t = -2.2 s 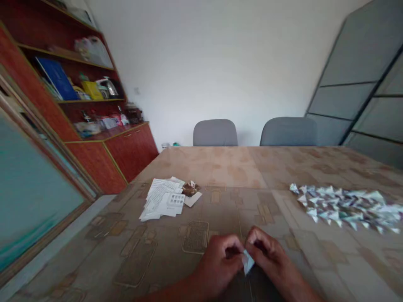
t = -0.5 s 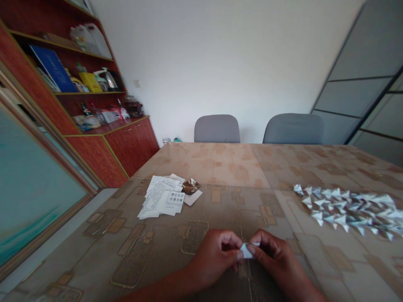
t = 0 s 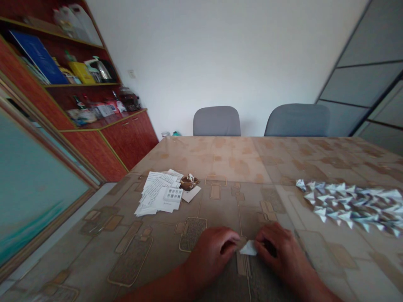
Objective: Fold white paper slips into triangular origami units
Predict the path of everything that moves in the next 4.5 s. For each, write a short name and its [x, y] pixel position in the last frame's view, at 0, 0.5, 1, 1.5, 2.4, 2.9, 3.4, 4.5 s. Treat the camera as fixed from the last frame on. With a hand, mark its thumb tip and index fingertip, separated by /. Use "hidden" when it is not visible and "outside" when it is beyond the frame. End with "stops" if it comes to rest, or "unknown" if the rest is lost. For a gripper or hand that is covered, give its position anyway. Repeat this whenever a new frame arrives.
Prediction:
left hand: [235, 246]/[241, 246] [251, 272]/[246, 271] [252, 272]/[252, 259] [252, 272]/[253, 262] [245, 275]/[245, 274] [244, 277]/[244, 272] [244, 273]/[244, 269] [245, 253]/[247, 247]
right hand: [257, 244]/[260, 251] [255, 243]/[254, 246] [259, 238]/[257, 240] [258, 243]/[260, 241] [251, 239]/[251, 242] [250, 243]/[251, 242] [256, 246]/[252, 241] [250, 245]/[251, 251]

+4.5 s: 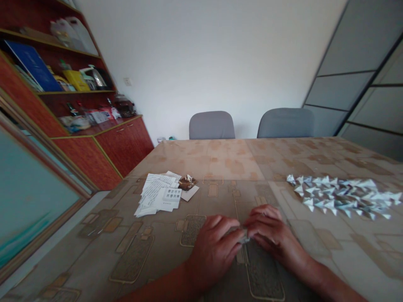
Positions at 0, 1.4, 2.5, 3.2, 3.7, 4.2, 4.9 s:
left hand: [242, 243]/[244, 238] [242, 257]/[241, 258] [239, 250]/[236, 256] [240, 247]/[240, 244] [246, 250]/[244, 242] [247, 248]/[250, 244] [248, 251]/[247, 249]
right hand: [247, 235]/[248, 241] [248, 228]/[252, 230] [248, 235]/[250, 227] [252, 236]/[244, 231] [253, 234]/[253, 238] [251, 236]/[255, 244] [253, 236]/[252, 237]

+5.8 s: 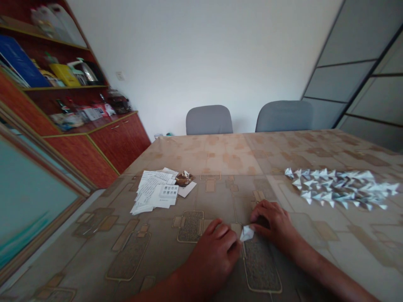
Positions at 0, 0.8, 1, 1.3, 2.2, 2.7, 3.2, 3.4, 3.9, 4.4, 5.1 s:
small folded white paper slip: [247, 233] [242, 237] [243, 237] [244, 235] [242, 231] [240, 228] [242, 234] [243, 231] [239, 230] stops
left hand: [240, 248]/[240, 248] [244, 241]/[240, 242] [242, 236]/[239, 246] [237, 236]/[238, 245] [238, 233]/[233, 238] [235, 228]/[233, 233] [232, 227]/[240, 226] [234, 230]/[238, 221] [232, 233]/[235, 232] [233, 232]/[232, 236] [236, 243]/[235, 235]
right hand: [254, 224]/[254, 224] [245, 233]/[249, 238] [246, 232]/[247, 234] [249, 228]/[252, 227] [247, 226]/[252, 235] [248, 225]/[249, 230] [249, 228]/[246, 229] [248, 227]/[248, 232] [242, 230]/[241, 233] [240, 226]/[245, 239] [243, 231]/[242, 238]

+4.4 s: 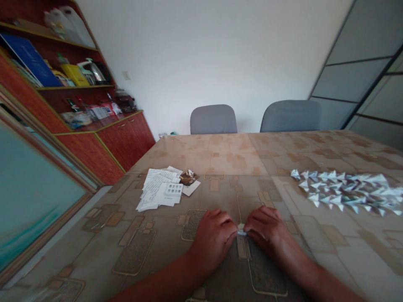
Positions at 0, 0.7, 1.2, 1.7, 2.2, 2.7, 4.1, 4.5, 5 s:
left hand: [238, 233]/[236, 236] [240, 243]/[239, 235] [240, 244]/[238, 237] [236, 245]/[235, 238] [231, 237]/[234, 238] [233, 234]/[239, 228] [241, 227]/[244, 235] [238, 219]/[242, 234] [244, 229]/[243, 232]
right hand: [244, 227]/[249, 239] [247, 231]/[247, 239] [249, 224]/[249, 227] [254, 225]/[255, 229] [253, 234]/[248, 228] [248, 227]/[248, 233] [251, 224]/[249, 229] [251, 228]/[251, 232] [251, 228]/[248, 227]

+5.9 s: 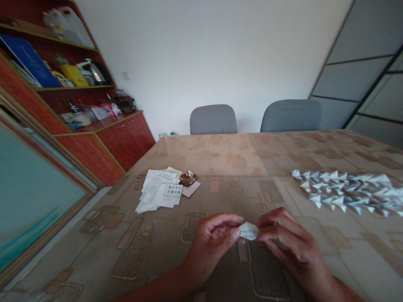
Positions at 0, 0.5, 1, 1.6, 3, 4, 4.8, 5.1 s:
left hand: [242, 231]/[244, 224] [243, 230]/[244, 231] [246, 237]/[245, 233] [241, 231]/[244, 231] [250, 253]/[253, 242] [251, 252]/[254, 241] [247, 256]/[248, 248] [246, 257]/[249, 248]
right hand: [263, 237]/[260, 245] [254, 238]/[252, 239] [256, 236]/[255, 238] [253, 232]/[251, 238] [256, 227]/[254, 229] [256, 229]/[256, 229] [251, 228]/[255, 234] [251, 226]/[252, 228]

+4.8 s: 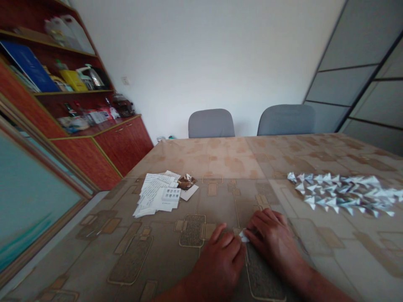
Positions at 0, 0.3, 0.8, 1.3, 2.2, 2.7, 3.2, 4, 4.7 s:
left hand: [244, 259]/[246, 250] [244, 260]/[246, 251] [246, 252]/[248, 246] [246, 252]/[250, 246] [241, 245]/[242, 239] [236, 239]/[240, 243] [238, 228]/[238, 243] [239, 229]/[239, 228] [235, 229]/[238, 231]
right hand: [248, 230]/[252, 236] [248, 228]/[250, 231] [249, 228]/[249, 229] [251, 230]/[250, 236] [247, 237]/[250, 243] [244, 242]/[247, 247] [245, 235]/[254, 248] [247, 233]/[252, 248] [249, 231]/[244, 236]

